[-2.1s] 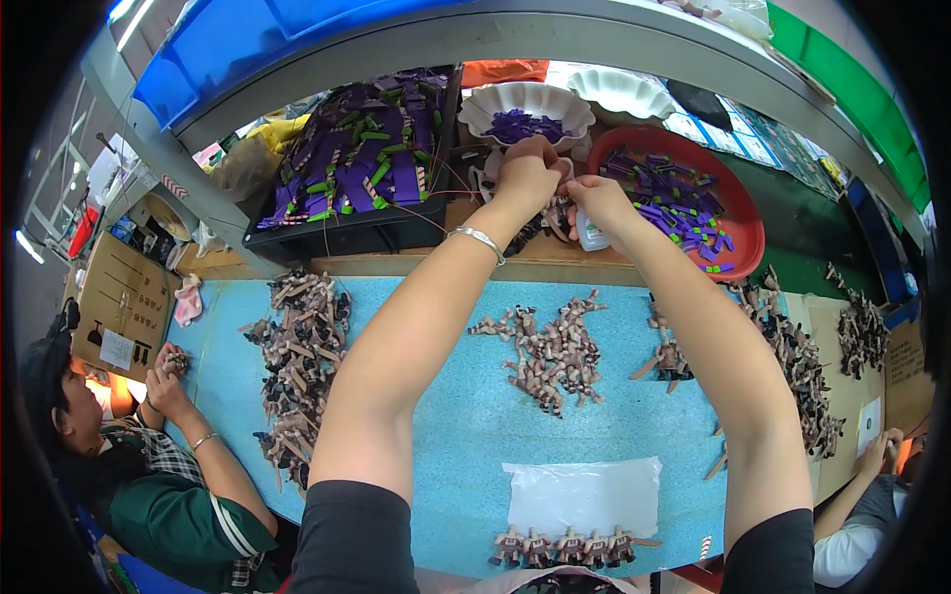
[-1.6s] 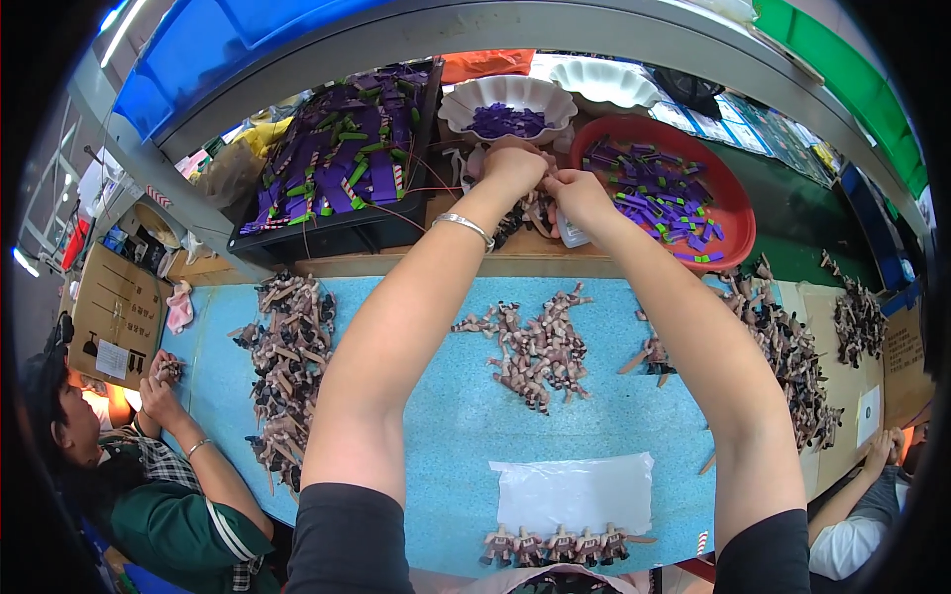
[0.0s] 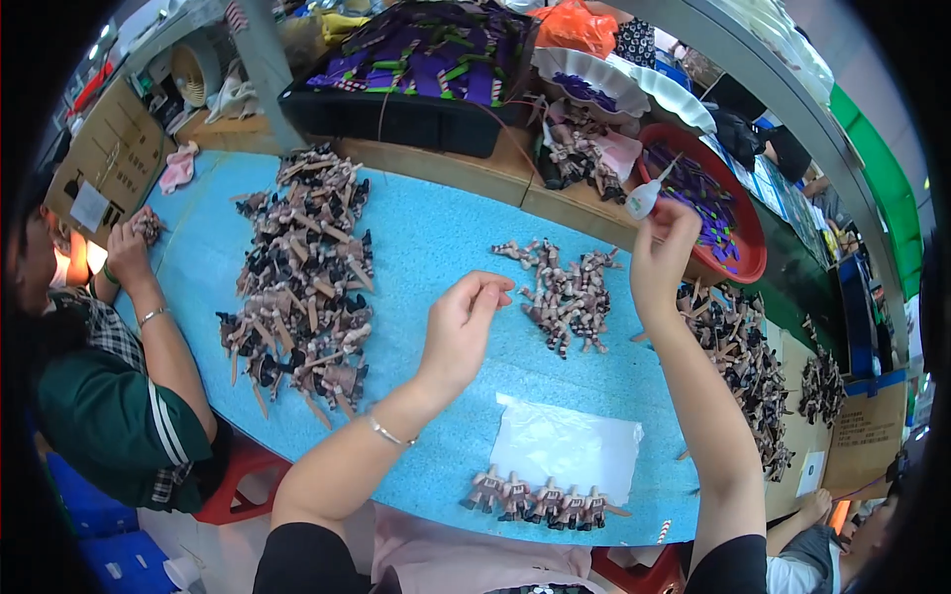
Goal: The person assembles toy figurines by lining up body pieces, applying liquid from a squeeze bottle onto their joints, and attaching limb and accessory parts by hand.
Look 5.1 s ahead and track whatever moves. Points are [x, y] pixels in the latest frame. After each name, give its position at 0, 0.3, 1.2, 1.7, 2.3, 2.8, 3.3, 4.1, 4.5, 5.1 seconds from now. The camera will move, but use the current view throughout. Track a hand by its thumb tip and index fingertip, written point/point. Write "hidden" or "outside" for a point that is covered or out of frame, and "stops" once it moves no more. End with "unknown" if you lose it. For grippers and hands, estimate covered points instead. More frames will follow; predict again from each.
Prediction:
brown figurine body with black boots: [484, 489] [484, 489] [484, 489] [484, 489] [484, 489] [484, 489] [489, 492] [482, 545] [489, 541] [492, 545]
small striped figurine limb piece: hidden hidden [612, 324] [645, 366] [595, 450] [614, 436] [634, 509] [513, 556] [488, 553] [486, 555]
left hand: [497, 293]/[512, 296] [511, 316]/[525, 324] [509, 307]/[518, 317] [513, 307]/[518, 316] [511, 305]/[518, 312] [509, 303]/[517, 311] [480, 503]/[509, 463] [468, 568]/[484, 512] [478, 568]/[501, 519] [481, 573]/[501, 529]
right hand: [645, 224]/[662, 206] [612, 308]/[613, 295] [606, 334]/[605, 311] [645, 369]/[644, 350] [595, 451]/[594, 443] [613, 441]/[614, 433] [651, 502]/[628, 489] [522, 566]/[519, 548] [498, 563]/[499, 545] [495, 567]/[497, 548]

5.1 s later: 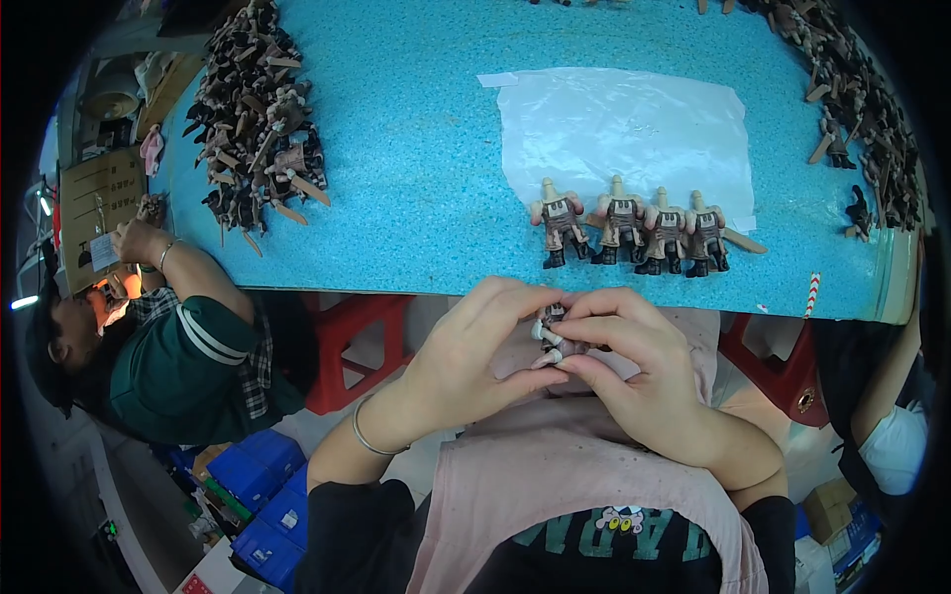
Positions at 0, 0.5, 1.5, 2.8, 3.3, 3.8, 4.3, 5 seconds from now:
brown figurine body with black boots: [554, 324] [561, 339] [561, 374] [584, 360] [582, 352] [575, 318] [605, 310] [274, 179]
small striped figurine limb piece: [551, 345] [548, 344] [550, 366] [576, 379] [574, 370] [594, 331] [620, 325] hidden
left hand: [555, 376]/[560, 293] [535, 339]/[546, 308] [529, 357]/[542, 328] [582, 418]/[596, 357] [584, 404]/[598, 345] [497, 285]/[571, 276] [538, 311]/[586, 280] [289, 163]/[230, 138]
right hand: [570, 364]/[562, 329] [566, 357]/[559, 326] [602, 373]/[597, 404] [583, 391]/[583, 324] [585, 382]/[585, 323] [584, 367]/[618, 323] [618, 345]/[645, 326] outside

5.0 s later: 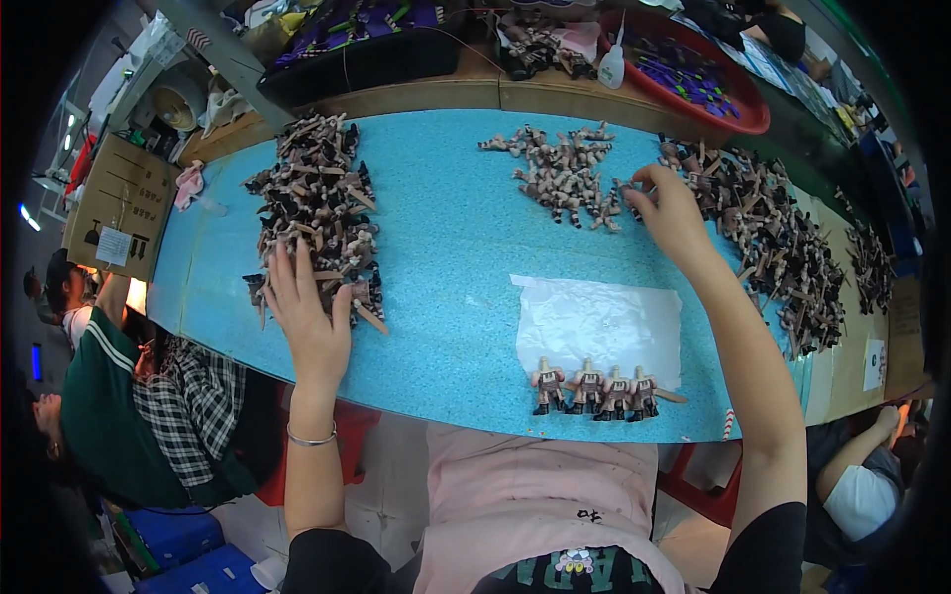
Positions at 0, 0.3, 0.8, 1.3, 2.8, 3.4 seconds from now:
brown figurine body with black boots: [548, 386] [548, 386] [547, 384] [545, 385] [552, 457] [555, 458]
small striped figurine limb piece: [630, 190] [631, 196] [628, 314] [635, 308] [550, 467] [549, 469]
left hand: [345, 286]/[304, 242] [445, 367]/[440, 321] [529, 415]/[548, 367] [525, 415]/[542, 368] [543, 480]/[553, 436] [542, 484]/[555, 438]
right hand: [635, 197]/[637, 181] [642, 204]/[639, 182] [628, 319]/[627, 301] [632, 315]/[634, 304] [565, 476]/[561, 453] [562, 477]/[559, 453]

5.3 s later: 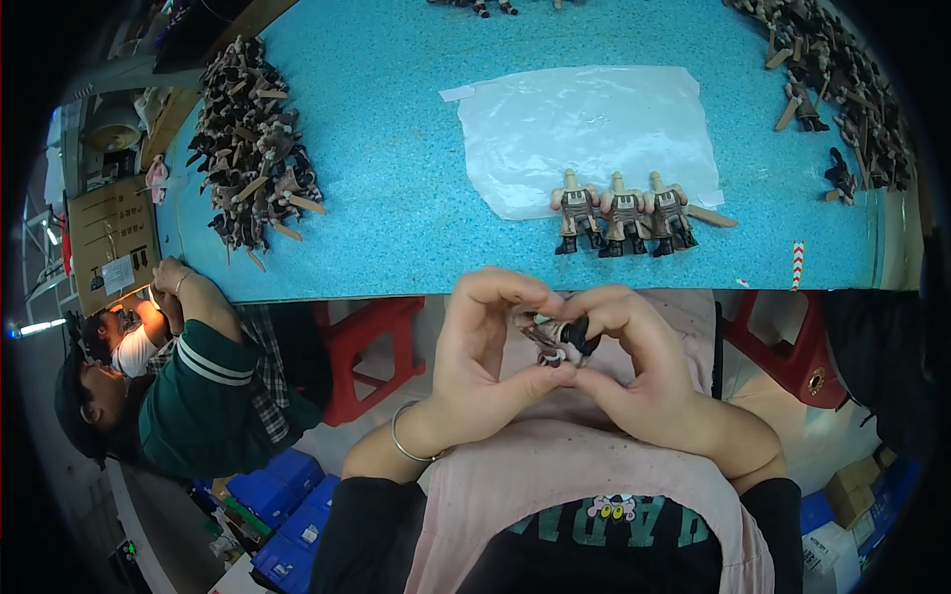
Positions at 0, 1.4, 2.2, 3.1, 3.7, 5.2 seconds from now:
brown figurine body with black boots: [562, 336] [378, 228] [300, 206] stops
brown figurine body with black boots: [576, 211] [576, 211] [576, 211] [507, 224] [544, 311] [549, 347]
small striped figurine limb piece: [556, 349] [399, 245] hidden hidden hidden hidden
small striped figurine limb piece: outside outside [627, 19] [666, 130] [552, 324] [541, 350]
left hand: [563, 372]/[543, 301] [414, 252]/[394, 218] [352, 237]/[321, 189] [509, 265]/[492, 196] [559, 346]/[557, 274] [538, 327]/[547, 313]
right hand: [563, 374]/[574, 333] [673, 167]/[646, 135] [632, 29]/[627, 13] [672, 128]/[647, 116] [583, 339]/[566, 304] [586, 337]/[581, 344]

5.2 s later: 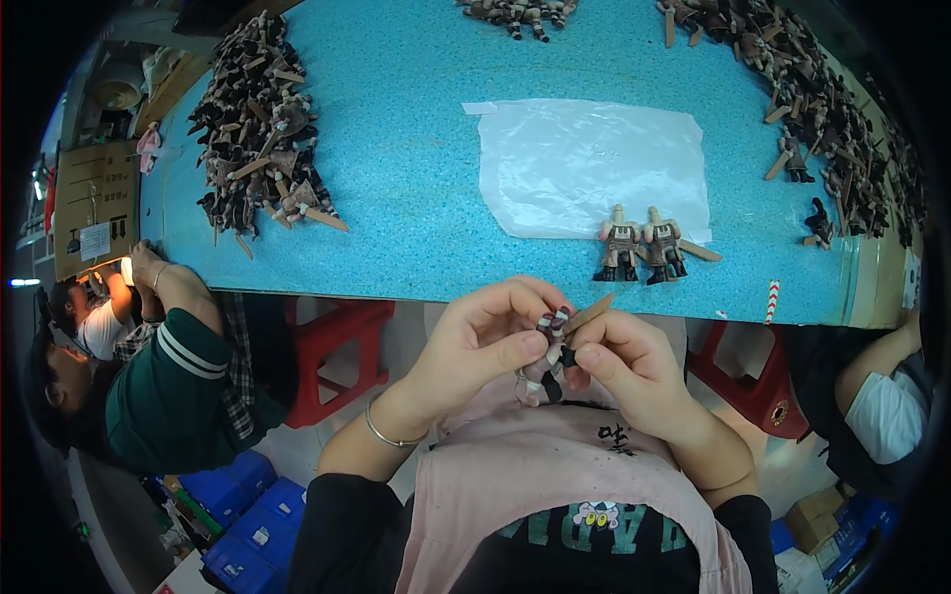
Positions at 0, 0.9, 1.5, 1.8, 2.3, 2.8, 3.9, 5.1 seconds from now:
brown figurine body with black boots: [551, 358] [563, 348] [559, 348] [543, 322] [362, 198] [347, 178] [336, 172] [336, 172]
brown figurine body with black boots: [620, 245] [620, 245] [620, 245] [620, 245] [620, 245] [620, 245] [619, 257] [558, 321]
small striped figurine limb piece: [541, 361] [558, 365] [557, 365] [538, 348] [369, 214] hidden [319, 182] [319, 182]
small striped figurine limb piece: hidden hidden hidden hidden [606, 12] [620, 20] [624, 149] [557, 331]
left hand: [539, 339]/[544, 327] [562, 403]/[577, 332] [574, 400]/[575, 335] [560, 370]/[553, 314] [398, 224]/[386, 192] [406, 198]/[378, 152] [595, 293]/[620, 226] [554, 355]/[557, 292]
right hand: [579, 352]/[572, 359] [571, 378]/[585, 301] [574, 366]/[565, 316] [582, 338]/[575, 281] [608, 22]/[594, 9] [625, 33]/[625, 18] [622, 157]/[617, 144] [578, 345]/[565, 313]

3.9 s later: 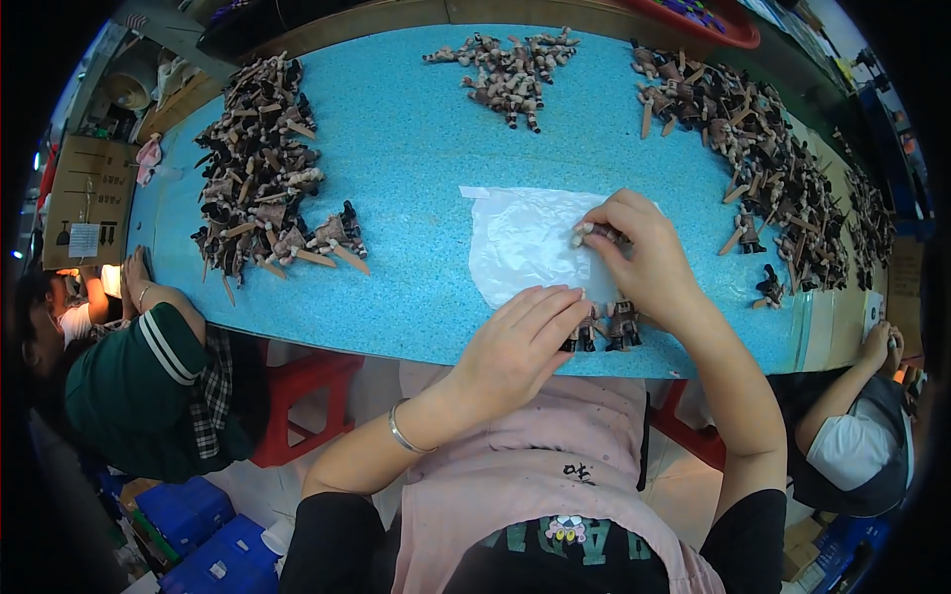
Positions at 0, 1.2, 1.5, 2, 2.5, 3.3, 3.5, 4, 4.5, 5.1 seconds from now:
brown figurine body with black boots: [584, 328] [530, 382] [530, 383] [536, 384] [547, 385] [537, 391] [534, 399] [534, 401] [440, 304] [284, 245]
small striped figurine limb piece: [594, 233] [528, 390] [529, 388] [529, 388] [530, 379] [530, 400] [529, 413] [530, 415] [445, 320] hidden
left hand: [562, 358]/[587, 302] [525, 410]/[530, 357] [522, 405]/[527, 358] [513, 381]/[519, 361] [504, 398]/[505, 372] [535, 416]/[530, 363] [538, 442]/[552, 383] [546, 452]/[548, 393] [465, 336]/[450, 294] [458, 325]/[463, 284]
right hand: [592, 240]/[589, 228] [546, 403]/[536, 376] [544, 404]/[540, 378] [541, 405]/[540, 374] [568, 392]/[552, 408] [538, 427]/[550, 380] [540, 428]/[554, 355] [543, 417]/[537, 369] [584, 356]/[579, 307] [533, 124]/[531, 95]

